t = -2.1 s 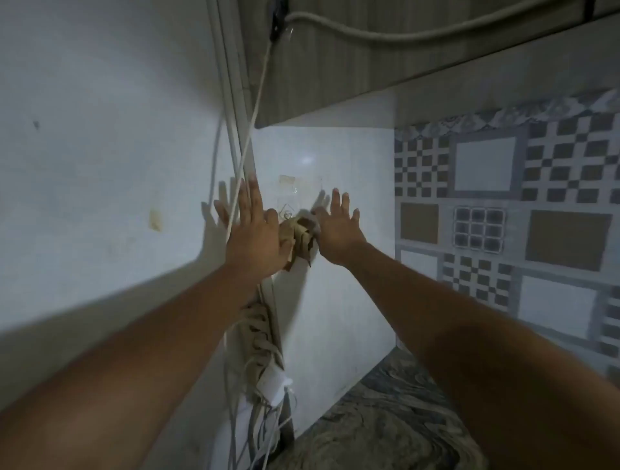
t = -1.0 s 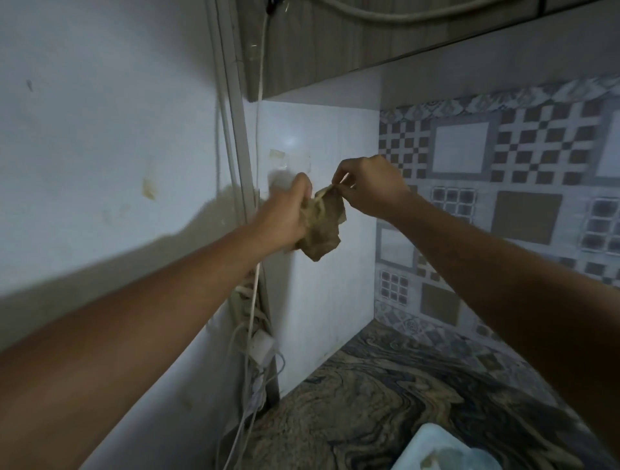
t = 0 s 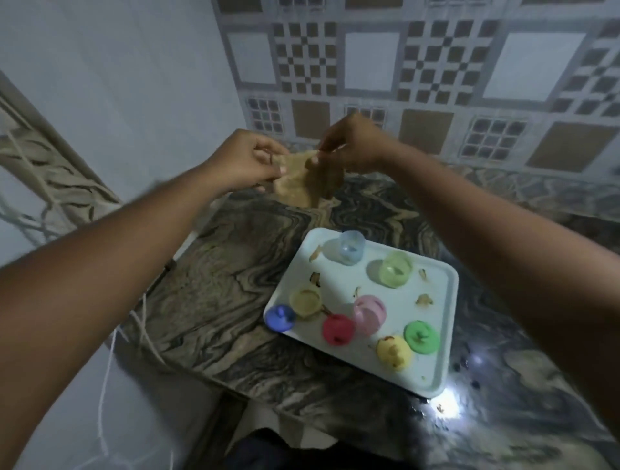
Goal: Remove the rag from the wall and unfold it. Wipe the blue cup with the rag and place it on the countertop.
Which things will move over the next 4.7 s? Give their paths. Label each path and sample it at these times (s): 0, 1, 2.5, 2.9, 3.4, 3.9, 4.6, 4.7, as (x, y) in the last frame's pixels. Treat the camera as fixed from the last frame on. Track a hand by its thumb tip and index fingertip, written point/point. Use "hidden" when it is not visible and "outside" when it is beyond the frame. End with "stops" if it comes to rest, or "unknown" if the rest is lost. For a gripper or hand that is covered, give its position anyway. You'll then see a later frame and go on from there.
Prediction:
tan rag: (305, 179) (381, 219) (377, 176) (385, 173) (375, 178) (387, 167) (382, 174) (393, 171)
translucent blue cup: (351, 247) (351, 247) (353, 172) (361, 168) (353, 172) (361, 163) (358, 171) (365, 163)
left hand: (287, 172)/(289, 157) (343, 228)/(352, 214) (342, 144)/(352, 139) (345, 139)/(347, 143) (353, 134)/(356, 141) (350, 133)/(352, 133) (358, 130)/(365, 128) (347, 125)/(359, 125)
right hand: (315, 160)/(318, 155) (387, 226)/(388, 219) (335, 196)/(355, 176) (339, 200)/(358, 182) (331, 187)/(369, 173) (346, 184)/(374, 169) (349, 190)/(381, 164) (358, 188)/(379, 178)

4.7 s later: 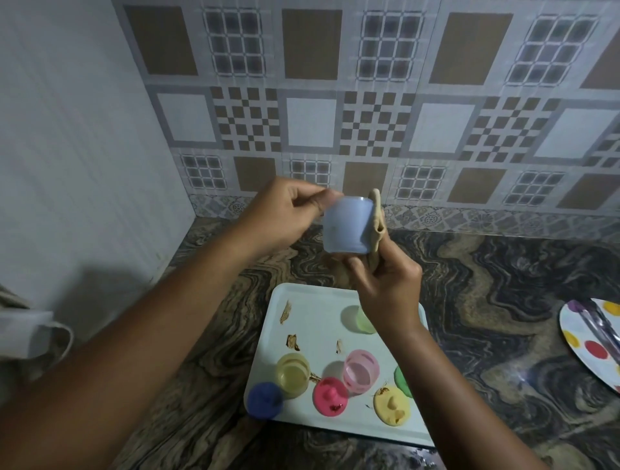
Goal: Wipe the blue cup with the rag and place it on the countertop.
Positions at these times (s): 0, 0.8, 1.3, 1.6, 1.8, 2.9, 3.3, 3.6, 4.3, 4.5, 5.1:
tan rag: (377, 231) (388, 246) (395, 239) (390, 246) (386, 238) (391, 246) (381, 243) (377, 243) (367, 240) (363, 237) (333, 222)
translucent blue cup: (348, 225) (366, 246) (370, 237) (363, 231) (363, 240) (363, 240) (357, 241) (354, 237) (344, 237) (341, 238) (312, 231)
left hand: (335, 195)/(343, 193) (374, 211)/(374, 214) (376, 211)/(373, 208) (360, 204)/(358, 207) (371, 208)/(366, 210) (360, 210)/(364, 206) (361, 208)/(358, 209) (349, 213)/(353, 213) (343, 216)/(342, 218) (338, 219)/(338, 218) (308, 228)/(308, 229)
right hand: (350, 252)/(361, 236) (356, 264)/(392, 231) (362, 255)/(390, 228) (361, 254)/(369, 243) (354, 257)/(389, 224) (366, 260)/(377, 254) (351, 257)/(383, 231) (348, 261)/(383, 230) (332, 262)/(367, 222) (367, 244)/(362, 226) (337, 229)/(333, 222)

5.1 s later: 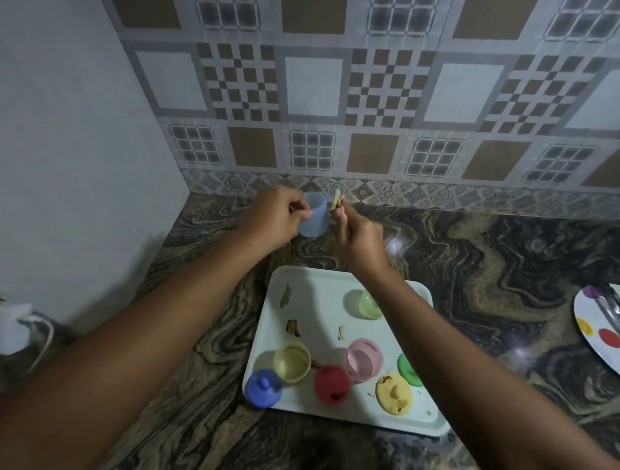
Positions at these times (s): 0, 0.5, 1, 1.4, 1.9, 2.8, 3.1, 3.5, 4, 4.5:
tan rag: (336, 204) (319, 204) (318, 209) (312, 236) (309, 341) (307, 372) (283, 357) (297, 326) (304, 307) (295, 313)
translucent blue cup: (313, 214) (301, 223) (302, 233) stops
blue lid with knob: (263, 388) (263, 388) (263, 388) (263, 388) (263, 388) (257, 358) (270, 333) (276, 315) (290, 319) (277, 300)
left hand: (309, 211)/(309, 212) (298, 225)/(297, 227) (292, 237)/(296, 239) (295, 236)/(291, 222) (265, 343)/(266, 330) (248, 362)/(252, 352) (256, 347)/(256, 322) (260, 330)/(282, 318) (277, 333)/(292, 306) (284, 322)/(269, 283)
right hand: (341, 212)/(336, 204) (320, 207)/(326, 203) (320, 213)/(325, 209) (321, 216)/(315, 227) (319, 314)/(311, 322) (323, 357)/(315, 334) (297, 352)/(289, 320) (304, 335)/(304, 301) (317, 313)/(310, 293) (301, 322)/(292, 297)

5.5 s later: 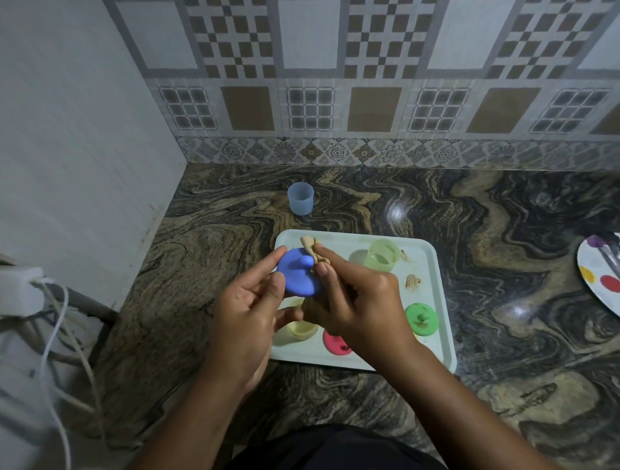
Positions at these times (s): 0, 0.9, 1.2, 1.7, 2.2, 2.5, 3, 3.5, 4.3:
tan rag: (313, 257) (313, 261) (318, 247) (316, 259) (315, 258) (316, 246) (319, 247) stops
blue lid with knob: (299, 271) (294, 261) (312, 278) (297, 266) (296, 259) (315, 278) (310, 270) (312, 277) (317, 279)
left hand: (284, 277)/(286, 249) (287, 271)/(282, 241) (301, 285)/(298, 247) (286, 270)/(286, 248) (290, 271)/(283, 243) (300, 283)/(302, 251) (296, 277)/(296, 251) (302, 288)/(296, 249) (320, 295)/(303, 248)
right hand: (323, 268)/(316, 246) (323, 269)/(320, 242) (336, 259)/(326, 245) (326, 271)/(319, 248) (329, 269)/(321, 246) (333, 257)/(323, 242) (332, 261)/(324, 242) (332, 257)/(318, 248) (335, 255)/(324, 245)

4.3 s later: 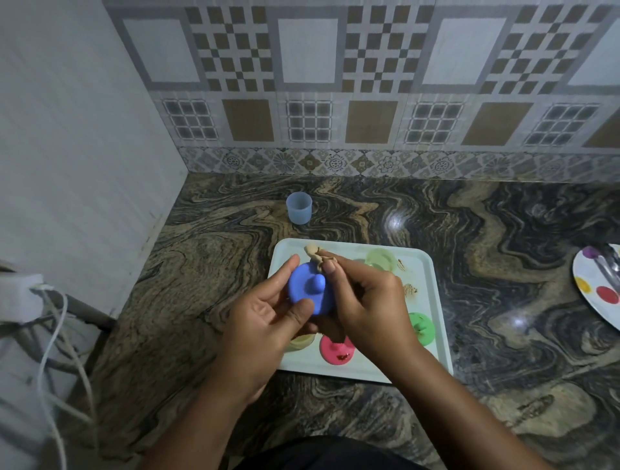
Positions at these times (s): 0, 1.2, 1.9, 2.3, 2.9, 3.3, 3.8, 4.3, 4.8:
tan rag: (317, 258) (313, 265) (313, 256) (316, 261) (316, 264) (334, 270) (331, 206) (325, 182) (320, 187)
blue lid with knob: (312, 288) (297, 273) (304, 281) (302, 274) (308, 294) (303, 277) (292, 222) (298, 192) (300, 198)
left hand: (314, 303)/(299, 257) (288, 281)/(285, 257) (288, 288)/(293, 262) (286, 282)/(283, 256) (308, 291)/(310, 267) (301, 281)/(300, 268) (294, 220)/(294, 212) (297, 188)/(297, 187) (297, 196)/(297, 192)
right hand: (330, 264)/(319, 254) (324, 281)/(317, 256) (325, 270)/(319, 251) (328, 268)/(319, 251) (324, 272)/(317, 259) (346, 253)/(337, 241) (335, 222)/(337, 203) (326, 190)/(329, 178) (322, 193)/(326, 185)

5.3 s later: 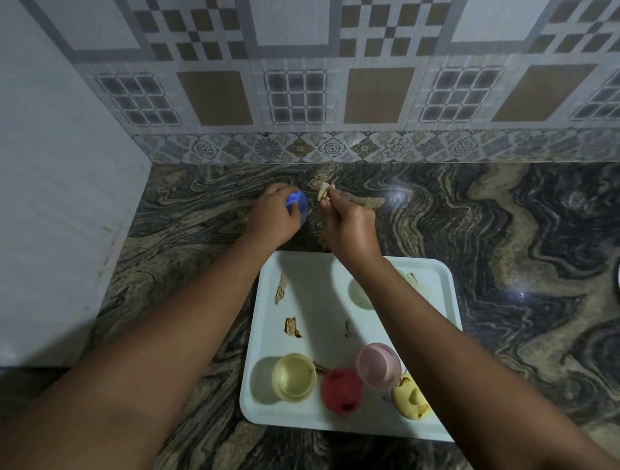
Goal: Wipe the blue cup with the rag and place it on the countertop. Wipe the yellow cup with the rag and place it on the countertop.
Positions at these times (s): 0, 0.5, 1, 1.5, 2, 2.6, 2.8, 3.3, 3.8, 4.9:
tan rag: (325, 194) (327, 195) (320, 256) (321, 378) (323, 397) (328, 371) (320, 380) (352, 370) (369, 359) (381, 370)
translucent yellow cup: (294, 377) (294, 377) (294, 377) (294, 377) (294, 368) (293, 353) (288, 363) (309, 349) (318, 341) (327, 346)
left hand: (293, 203)/(293, 188) (297, 204)/(297, 183) (271, 220)/(270, 201) (294, 392)/(290, 369) (286, 403)/(292, 395) (275, 366)/(282, 351) (285, 373)/(281, 340) (272, 369)/(282, 359) (281, 363)/(298, 343) (289, 368)/(305, 339)
right hand: (326, 202)/(333, 190) (332, 201)/(335, 191) (333, 234)/(327, 219) (331, 358)/(320, 344) (330, 379)/(323, 357) (345, 380)/(337, 323) (315, 429)/(332, 329) (297, 442)/(333, 352) (314, 410)/(350, 380) (313, 444)/(350, 346)

